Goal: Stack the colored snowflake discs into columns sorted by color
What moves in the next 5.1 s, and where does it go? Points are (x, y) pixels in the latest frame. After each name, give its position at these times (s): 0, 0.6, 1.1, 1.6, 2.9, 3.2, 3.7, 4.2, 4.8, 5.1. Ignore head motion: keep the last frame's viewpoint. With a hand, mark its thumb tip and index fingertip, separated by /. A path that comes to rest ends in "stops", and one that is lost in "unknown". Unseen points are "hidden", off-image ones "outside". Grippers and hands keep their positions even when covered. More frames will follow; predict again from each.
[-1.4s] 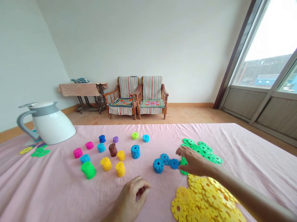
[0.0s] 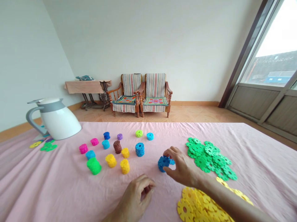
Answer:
blue snowflake disc: (172, 162) (172, 162) (172, 162) (172, 162) (172, 162) (172, 162) (172, 162) (172, 161) (172, 154) (163, 162)
blue snowflake disc: (178, 146) (178, 146) (178, 146) hidden (182, 164) (175, 156) hidden hidden hidden hidden
right hand: (167, 167)/(164, 160) (173, 162)/(167, 153) (172, 161)/(171, 154) (170, 164)/(167, 156) (186, 168)/(184, 162) (179, 161)/(176, 155) (171, 160)/(168, 154) (175, 165)/(172, 160) (176, 160)/(173, 154) (168, 167)/(163, 159)

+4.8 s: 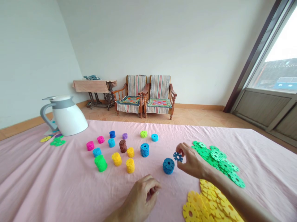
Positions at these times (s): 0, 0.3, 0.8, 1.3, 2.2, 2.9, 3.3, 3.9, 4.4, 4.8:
stack of blue snowflake discs: (168, 166) (168, 166) (168, 166) (169, 165) (170, 166) (169, 165) (168, 165) (166, 162) (162, 151) (162, 148)
blue snowflake disc: (178, 157) (169, 163) hidden hidden hidden hidden hidden hidden hidden hidden
left hand: (154, 194)/(162, 194) (155, 194)/(162, 194) (156, 184)/(160, 183) (169, 169)/(162, 176) (166, 185)/(173, 186) (158, 175)/(164, 175) (158, 176)/(165, 175) (162, 181)/(171, 177) (158, 165)/(164, 162) (157, 165)/(164, 158)
right hand: (182, 163)/(179, 156) (174, 169)/(169, 161) (186, 170)/(177, 166) (180, 169)/(173, 165) (187, 183)/(175, 181) (183, 177)/(176, 176) (186, 179)/(176, 176) (183, 179)/(172, 177) (174, 164)/(164, 161) (175, 162)/(165, 158)

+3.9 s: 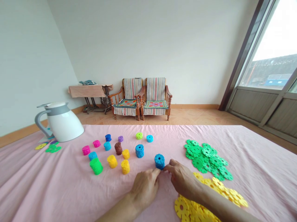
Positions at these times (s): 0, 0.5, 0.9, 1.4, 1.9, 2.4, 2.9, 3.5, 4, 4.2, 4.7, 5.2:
stack of blue snowflake discs: (160, 162) (156, 151) stops
pile of yellow snowflake discs: (206, 201) (206, 201) (206, 201) (206, 201) (207, 201) (181, 198) (160, 208) (165, 211) (164, 216) stops
yellow snowflake disc: hidden hidden hidden hidden hidden hidden hidden (166, 176) (173, 169) (168, 165) (165, 167) (165, 167)
left hand: (156, 180)/(165, 175) (152, 165)/(158, 162) (151, 165)/(158, 158) outside/(181, 197) outside/(233, 212) outside/(193, 207) outside/(159, 201) outside/(155, 186) (155, 209)/(156, 182) (164, 194)/(163, 174) (164, 198)/(163, 177) (161, 198)/(161, 180)
right hand: (176, 176)/(166, 175) (168, 163)/(158, 160) (169, 161)/(159, 158) (222, 186)/(217, 180) (227, 201)/(219, 183) (189, 192)/(185, 182) (155, 189)/(151, 182) (169, 179)/(162, 172) (174, 166)/(174, 166) (171, 164)/(171, 163) (173, 169)/(169, 168) (167, 181)/(167, 176)

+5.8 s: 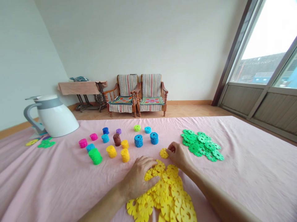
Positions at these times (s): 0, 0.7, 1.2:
yellow snowflake disc: (172, 170) (172, 168) (168, 150)
right hand: (168, 151)/(168, 152) (179, 173)/(173, 167) (170, 148)/(171, 149)

